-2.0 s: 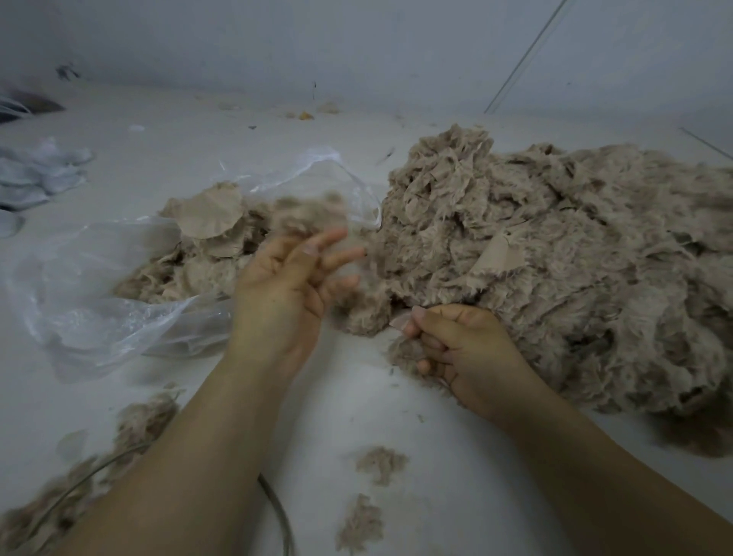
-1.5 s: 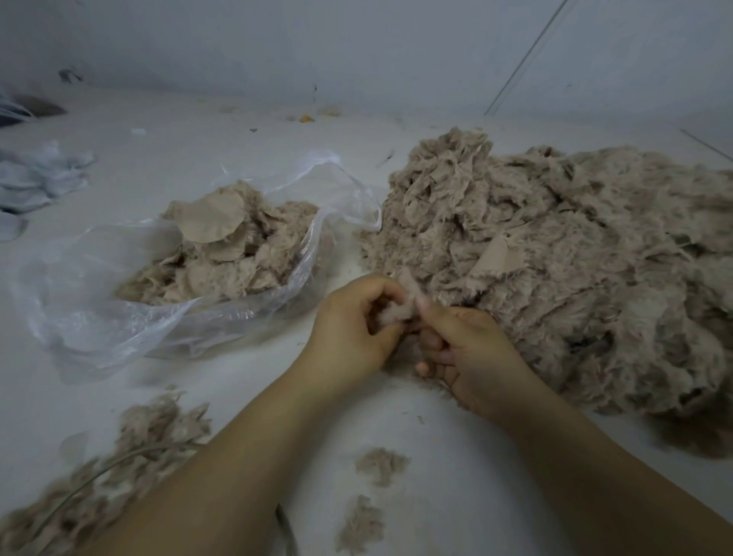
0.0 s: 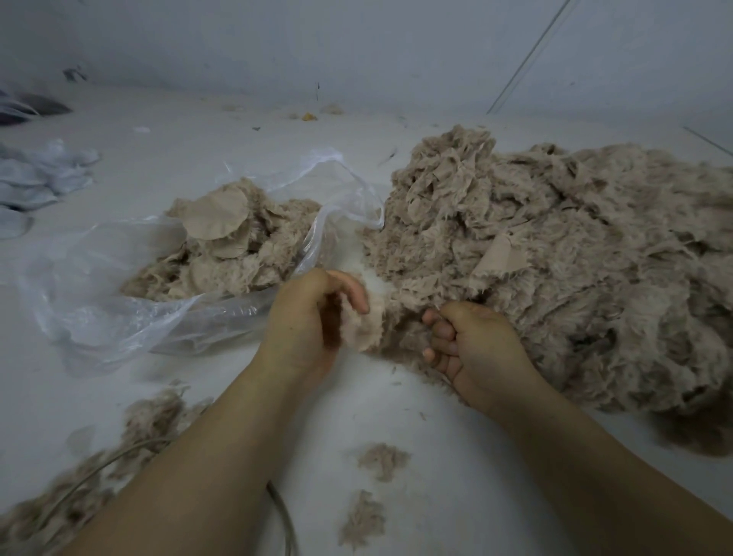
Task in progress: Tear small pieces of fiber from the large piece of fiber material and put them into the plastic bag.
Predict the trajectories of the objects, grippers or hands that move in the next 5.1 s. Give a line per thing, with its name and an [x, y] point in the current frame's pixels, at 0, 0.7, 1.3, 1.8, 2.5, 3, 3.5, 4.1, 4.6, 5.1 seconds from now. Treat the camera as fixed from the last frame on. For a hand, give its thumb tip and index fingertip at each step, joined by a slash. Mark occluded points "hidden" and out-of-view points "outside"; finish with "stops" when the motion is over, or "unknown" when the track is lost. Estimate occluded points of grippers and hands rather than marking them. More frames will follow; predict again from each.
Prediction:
oblong beige fiber scrap: [364, 322] [398, 299] [396, 323] [401, 340] [404, 330] [406, 341] [192, 179] [173, 205] stops
round flat beige fiber piece: hidden hidden hidden hidden hidden hidden hidden [397, 320] [387, 301] [403, 315]
left hand: [345, 287]/[360, 311] [397, 314]/[392, 269] [405, 312]/[387, 317] [396, 292]/[392, 322] [415, 352]/[372, 370] [414, 352]/[377, 375] [352, 283]/[355, 279] [395, 311]/[403, 317] [371, 283]/[380, 293] [398, 304]/[391, 290]
right hand: [432, 308]/[424, 316] [432, 275]/[414, 310] [409, 304]/[399, 332] [404, 316]/[397, 336] [411, 309]/[402, 332] [409, 317]/[407, 336] [415, 302]/[402, 326] [417, 291]/[407, 326] [427, 306]/[421, 324] [421, 292]/[402, 327]

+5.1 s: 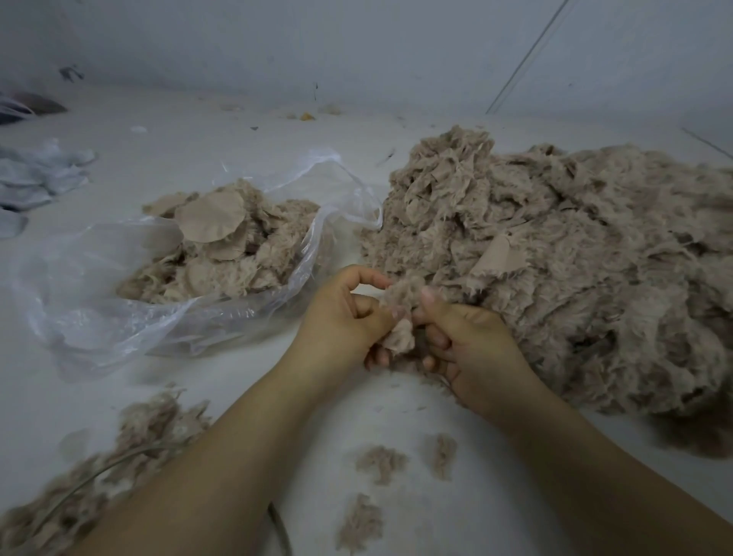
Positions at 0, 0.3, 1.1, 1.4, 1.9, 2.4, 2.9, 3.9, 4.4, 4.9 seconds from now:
round flat beige fiber piece: [401, 316] [394, 309] [402, 321] [406, 325] [405, 299] [404, 351] [404, 333] [405, 326] [346, 244] [205, 230]
left hand: [396, 305]/[389, 292] [388, 299]/[386, 295] [398, 298]/[394, 307] [384, 292]/[392, 298] [381, 285]/[385, 277] [424, 320]/[397, 326] [384, 312]/[391, 322] [403, 298]/[398, 333] [337, 256]/[347, 270] [393, 321]/[390, 287]
right hand: [420, 293]/[400, 329] [414, 306]/[399, 319] [408, 319]/[404, 330] [412, 310]/[399, 332] [426, 287]/[412, 316] [408, 316]/[397, 318] [416, 311]/[397, 311] [414, 309]/[423, 328] [408, 318]/[411, 327] [409, 312]/[404, 322]

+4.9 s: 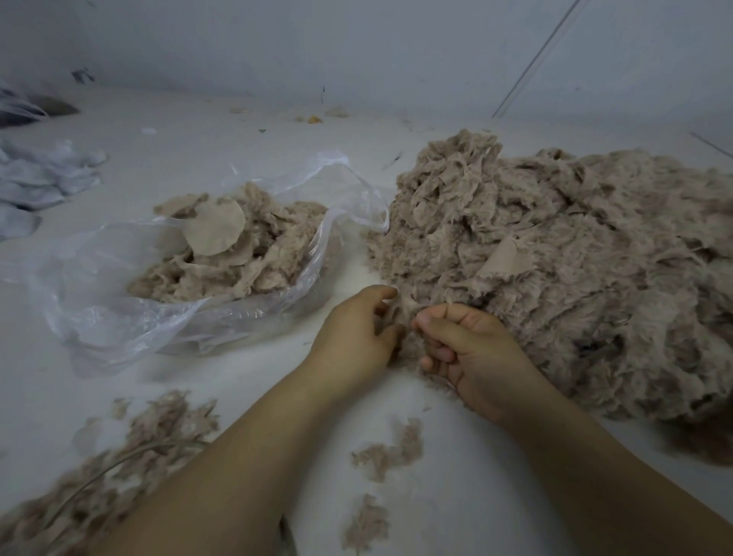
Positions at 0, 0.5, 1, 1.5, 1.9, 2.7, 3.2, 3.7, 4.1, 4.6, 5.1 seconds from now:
broad folded beige fiber piece: [399, 314] [396, 322] [404, 326] [405, 326] [402, 327] [415, 336] [416, 333] [414, 335] [412, 349] [414, 335] [415, 329]
left hand: [399, 323]/[396, 290] [381, 300]/[384, 302] [400, 315]/[402, 324] [406, 305]/[425, 312] [399, 303]/[416, 302] [413, 301]/[441, 296] [387, 288]/[409, 274] [381, 295]/[397, 294] [408, 306]/[410, 320] [389, 298]/[382, 320] [427, 326]/[411, 356]
right hand: [416, 314]/[410, 324] [413, 313]/[402, 302] [431, 295]/[405, 292] [428, 298]/[426, 308] [430, 301]/[428, 311] [416, 325]/[402, 335] [417, 330]/[434, 340] [414, 332]/[434, 342] [411, 344]/[424, 352] [419, 329]/[422, 335] [416, 319]/[429, 333]

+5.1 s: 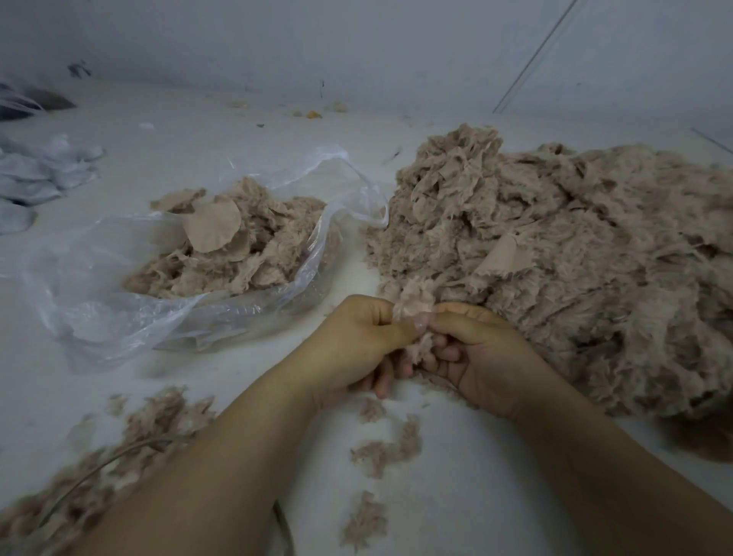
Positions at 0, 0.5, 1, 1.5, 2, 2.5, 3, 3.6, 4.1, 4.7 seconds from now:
broad folded beige fiber piece: [415, 324] [412, 314] [419, 326] [424, 352] [424, 355] [422, 340] [420, 338] [419, 331] [232, 218] [223, 240]
left hand: [426, 322]/[410, 352] [410, 305]/[403, 322] [404, 319]/[387, 321] [392, 322]/[375, 350] [390, 330]/[382, 352] [387, 380]/[402, 370] [432, 355]/[403, 386] [420, 345]/[400, 367] [318, 238]/[318, 229] [393, 289]/[399, 298]
right hand: [415, 315]/[428, 329] [417, 315]/[427, 326] [421, 316]/[419, 324] [419, 318]/[414, 334] [418, 319]/[415, 336] [421, 309]/[411, 324] [425, 304]/[404, 319] [427, 299]/[402, 315] [421, 306]/[420, 326] [419, 300]/[411, 321]

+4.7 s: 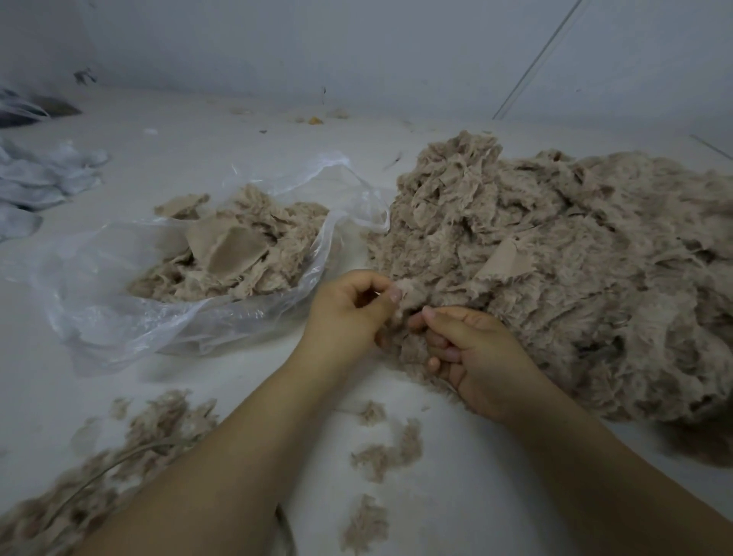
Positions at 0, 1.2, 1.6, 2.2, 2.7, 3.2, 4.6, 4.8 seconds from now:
small flat beige fiber piece: [407, 296] [419, 310] [417, 324] [412, 329] [409, 323] [416, 314] [279, 227] [296, 252]
left hand: [394, 293]/[400, 302] [416, 323]/[411, 326] [406, 306]/[411, 324] [419, 298]/[406, 333] [394, 308]/[390, 324] [428, 336]/[421, 348] [360, 276]/[358, 269] [392, 320]/[392, 287]
right hand: [420, 304]/[412, 325] [439, 291]/[418, 320] [418, 314]/[414, 322] [419, 312]/[424, 328] [416, 320]/[415, 328] [416, 313]/[402, 321] [422, 308]/[422, 331] [424, 313]/[436, 336]

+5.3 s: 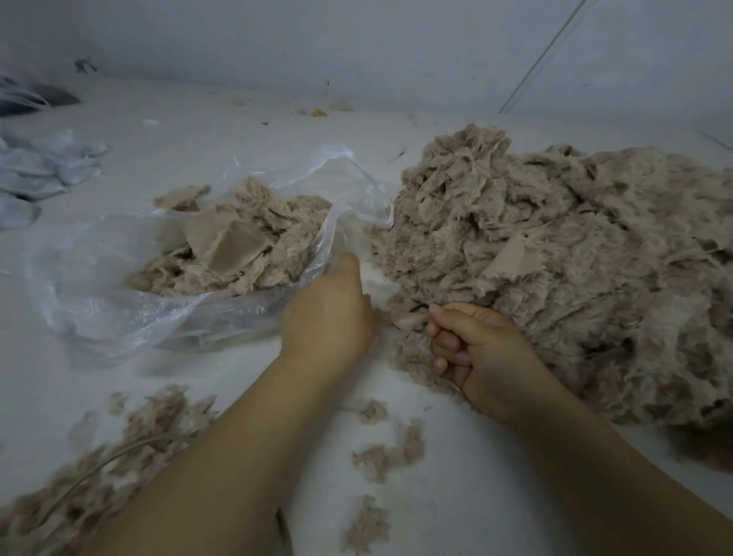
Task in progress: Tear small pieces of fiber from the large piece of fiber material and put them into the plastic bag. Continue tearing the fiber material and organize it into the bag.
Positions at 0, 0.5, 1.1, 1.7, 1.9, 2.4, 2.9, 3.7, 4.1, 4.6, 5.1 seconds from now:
crumpled beige fiber piece: hidden hidden hidden hidden hidden hidden hidden [437, 320] [428, 336] [421, 347] [429, 332]
left hand: [362, 290]/[355, 280] [280, 223]/[293, 222] [352, 273]/[326, 272] [347, 268]/[348, 270] [401, 323]/[408, 314] [399, 313]/[403, 305] [406, 297]/[403, 310] [434, 332]/[427, 343] [419, 302]/[415, 308] [401, 292]/[427, 276] [433, 324]/[423, 314]
right hand: [426, 305]/[431, 328] [430, 306]/[430, 327] [427, 304]/[429, 328] [429, 305]/[426, 326] [426, 303]/[426, 327] [424, 302]/[417, 322] [425, 301]/[415, 320] [438, 287]/[429, 315] [432, 328]/[425, 328] [426, 337]/[405, 337] [430, 320]/[419, 315]

